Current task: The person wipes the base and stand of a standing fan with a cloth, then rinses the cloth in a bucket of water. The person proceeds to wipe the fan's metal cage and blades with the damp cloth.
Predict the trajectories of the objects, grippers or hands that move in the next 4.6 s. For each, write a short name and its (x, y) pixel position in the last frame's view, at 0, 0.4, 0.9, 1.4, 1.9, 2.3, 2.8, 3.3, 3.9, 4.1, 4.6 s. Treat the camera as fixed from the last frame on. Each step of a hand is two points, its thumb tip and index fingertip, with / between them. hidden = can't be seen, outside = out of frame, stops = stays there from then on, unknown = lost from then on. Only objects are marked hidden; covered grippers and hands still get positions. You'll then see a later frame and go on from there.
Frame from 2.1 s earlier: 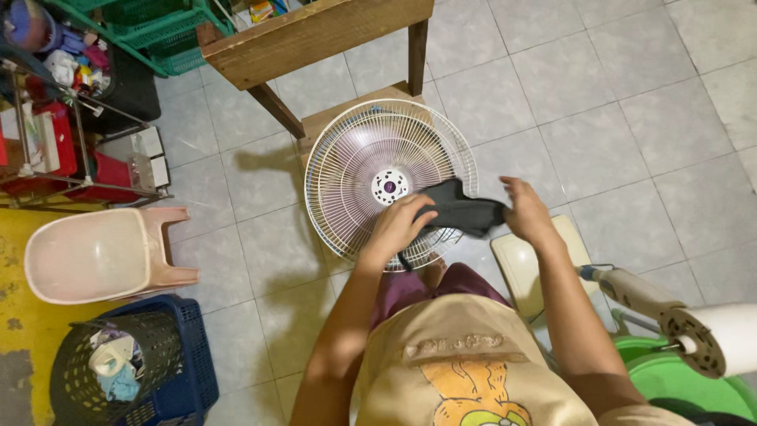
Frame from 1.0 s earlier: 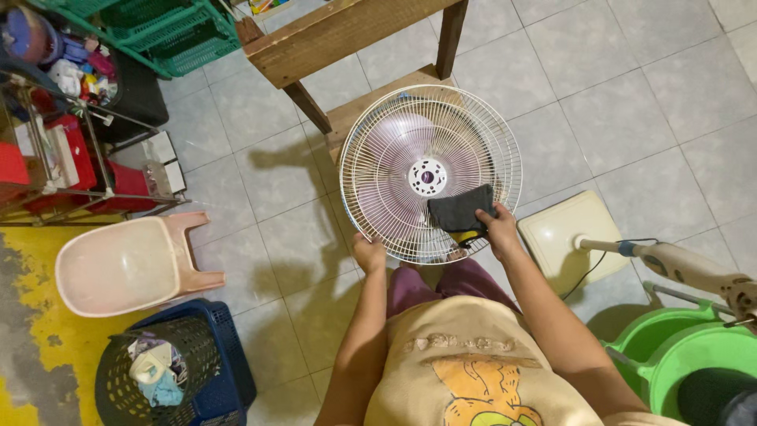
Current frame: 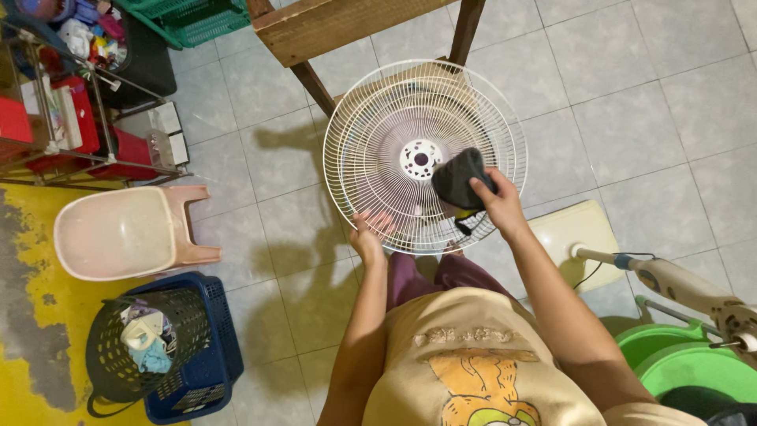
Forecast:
dark gray and yellow cloth: (461, 183) (426, 210) (451, 153) (493, 129) (476, 163) (471, 216) (467, 213) (481, 214) (461, 210) (493, 204) (498, 118)
white wire rear fan grille: (422, 159) (439, 144) (470, 110) (495, 116) (497, 113) (493, 125) (484, 118) (474, 118) (464, 101) (466, 108) (479, 104)
left hand: (354, 215)/(370, 211) (359, 209)/(379, 201) (375, 182)/(383, 173) (389, 190)/(411, 180) (391, 184)/(412, 174) (387, 189)/(411, 181) (378, 186)/(399, 176) (371, 186)/(382, 179) (382, 196)/(412, 182) (382, 197)/(416, 186) (394, 198)/(430, 190)
right hand: (473, 183)/(472, 176) (409, 235)/(409, 227) (439, 184)/(437, 172) (489, 161)/(492, 141) (474, 182)/(472, 171) (474, 248)/(466, 235) (471, 248)/(464, 227) (484, 241)/(478, 225) (455, 248)/(469, 227) (479, 230)/(492, 215) (489, 155)/(483, 136)

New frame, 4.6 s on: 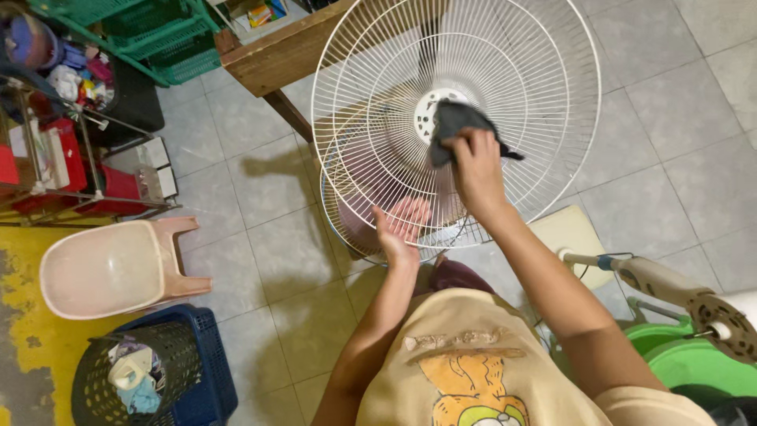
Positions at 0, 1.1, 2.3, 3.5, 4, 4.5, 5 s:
dark gray and yellow cloth: (461, 128) (420, 161) (410, 222) (438, 220) (458, 182) (425, 173) (443, 136)
white wire rear fan grille: (446, 117) (431, 106) (433, 118) (420, 117) (440, 126) (440, 126) (444, 121)
left hand: (373, 210)/(408, 200) (360, 207)/(392, 193) (346, 201)/(376, 190) (368, 216)/(383, 194) (362, 214)/(386, 198) (361, 210)/(385, 194) (361, 207)/(388, 191)
right hand: (457, 163)/(449, 145) (432, 187)/(420, 173) (413, 254)/(411, 234) (452, 252)/(435, 233) (438, 206)/(444, 193) (420, 195)/(414, 178) (441, 159)/(434, 137)

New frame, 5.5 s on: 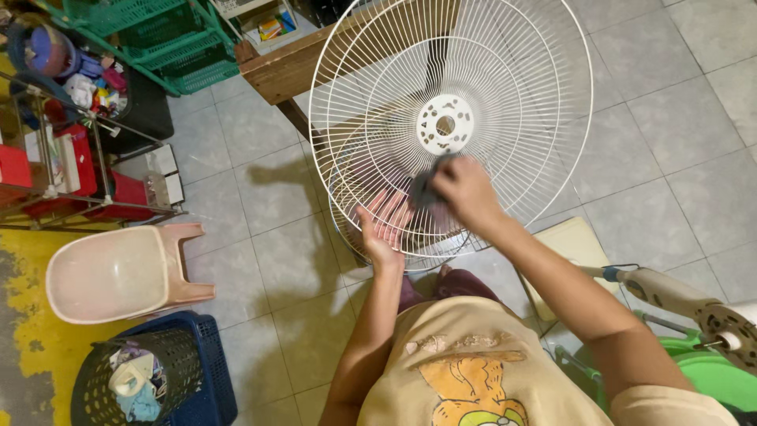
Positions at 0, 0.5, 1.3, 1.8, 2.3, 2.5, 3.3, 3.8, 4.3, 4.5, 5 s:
dark gray and yellow cloth: (433, 183) (447, 223) (451, 215) (466, 216) (475, 189) (449, 216) (438, 166) (412, 222) (426, 234) (447, 153) (500, 202)
white wire rear fan grille: (445, 124) (429, 122) (426, 113) (431, 103) (440, 121) (442, 124) (437, 126) (455, 130) (438, 129) (439, 127) (427, 125)
left hand: (356, 208)/(382, 191) (337, 206)/(365, 188) (337, 199)/(362, 182) (363, 205)/(368, 178) (365, 218)/(383, 194) (362, 218)/(383, 196) (361, 217)/(383, 196) (364, 213)/(387, 191) (355, 214)/(379, 193) (355, 215)/(381, 196) (340, 215)/(364, 192)
right hand: (437, 193)/(436, 183) (453, 238)/(439, 227) (444, 244)/(439, 222) (476, 235)/(465, 232) (469, 204)/(462, 159) (423, 239)/(411, 220) (446, 179)/(441, 168) (416, 224)/(413, 223) (419, 245)/(401, 234) (458, 167)/(449, 141) (474, 215)/(465, 217)

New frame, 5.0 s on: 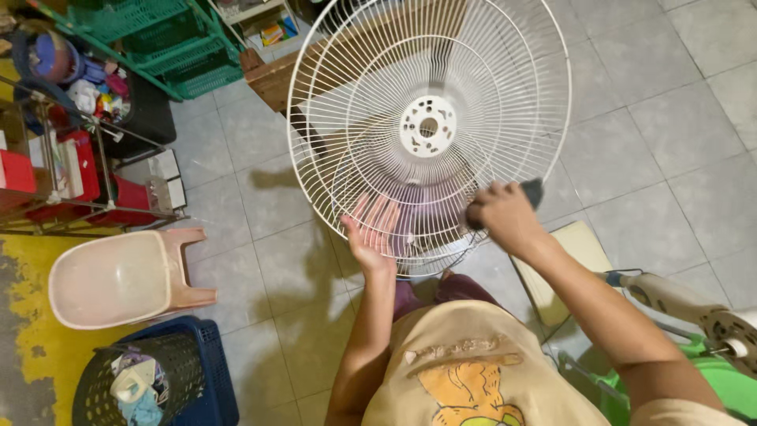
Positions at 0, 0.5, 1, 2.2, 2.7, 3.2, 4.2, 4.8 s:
dark gray and yellow cloth: (503, 204) (495, 216) (490, 219) (449, 214) (443, 209) (444, 209) (483, 219) (477, 220)
white wire rear fan grille: (428, 127) (437, 123) (440, 121) (474, 146) (460, 145) (449, 151) (436, 121) (432, 125)
left hand: (341, 218)/(365, 194) (345, 215)/(369, 191) (344, 201)/(368, 183) (371, 219)/(391, 199) (365, 223)/(354, 220) (360, 218)/(374, 203) (338, 198)/(356, 179) (334, 195)/(352, 177)
right hand: (477, 217)/(467, 219) (475, 229)/(461, 229) (477, 242)/(470, 228) (430, 227)/(426, 218) (420, 223)/(397, 209) (425, 232)/(403, 214) (467, 238)/(436, 229) (466, 253)/(451, 237)

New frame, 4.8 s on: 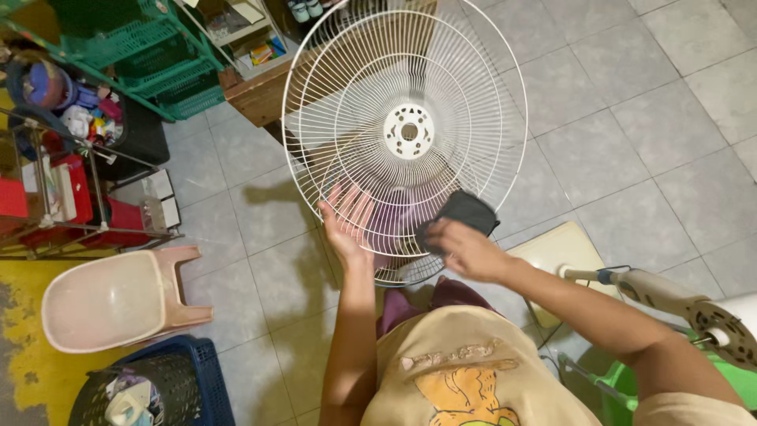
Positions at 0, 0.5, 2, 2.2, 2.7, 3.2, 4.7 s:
dark gray and yellow cloth: (459, 221) (450, 213) (416, 224) (427, 177) (468, 210) (478, 217) (429, 236)
white wire rear fan grille: (409, 131) (394, 103) (450, 141) (447, 138) (440, 134) (443, 136) (451, 133)
left hand: (317, 202)/(336, 185) (353, 202)/(341, 187) (365, 225)/(383, 209) (368, 224)/(387, 207) (352, 223)/(373, 201) (344, 218)/(364, 198) (377, 224)/(380, 196)
right hand: (450, 254)/(434, 239) (444, 232)/(436, 223) (405, 236)/(391, 223) (426, 191)/(416, 163) (467, 215)/(461, 201) (489, 223)/(476, 209) (429, 257)/(428, 223)

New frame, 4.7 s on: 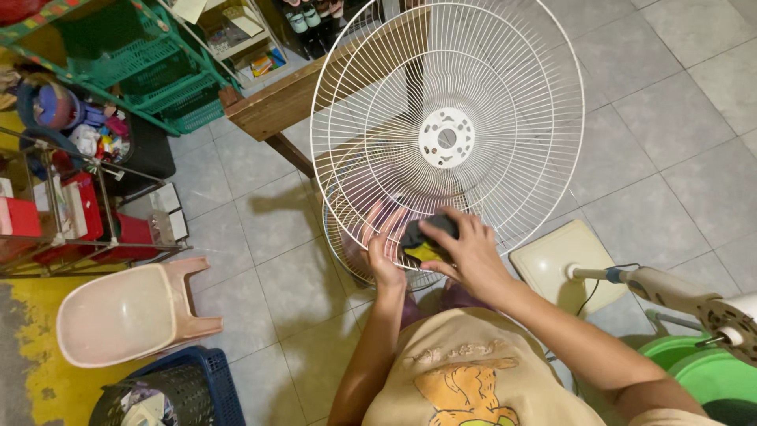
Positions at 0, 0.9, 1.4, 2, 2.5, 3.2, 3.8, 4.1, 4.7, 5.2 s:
dark gray and yellow cloth: (428, 240) (411, 178) (433, 153) (428, 180) (433, 246) (419, 257) (400, 245) (392, 190) (399, 217) (403, 187)
white wire rear fan grille: (446, 137) (446, 142) (458, 143) (451, 140) (424, 141) (423, 141) (435, 150) (446, 142) stops
left hand: (376, 231)/(378, 203) (385, 235)/(385, 211) (369, 233)/(386, 210) (360, 225)/(378, 202) (334, 223)/(357, 201) (372, 240)/(374, 218) (355, 239)/(375, 223) (368, 234)/(384, 216) (364, 233)/(374, 224) (362, 228)/(380, 214)
right hand: (430, 261)/(427, 227) (431, 199)/(419, 176) (430, 175)/(431, 151) (439, 191)/(424, 172) (458, 252)/(450, 250) (431, 286)/(433, 263) (411, 273)/(380, 256) (419, 199)/(405, 184) (420, 220)/(423, 189) (428, 208)/(412, 188)

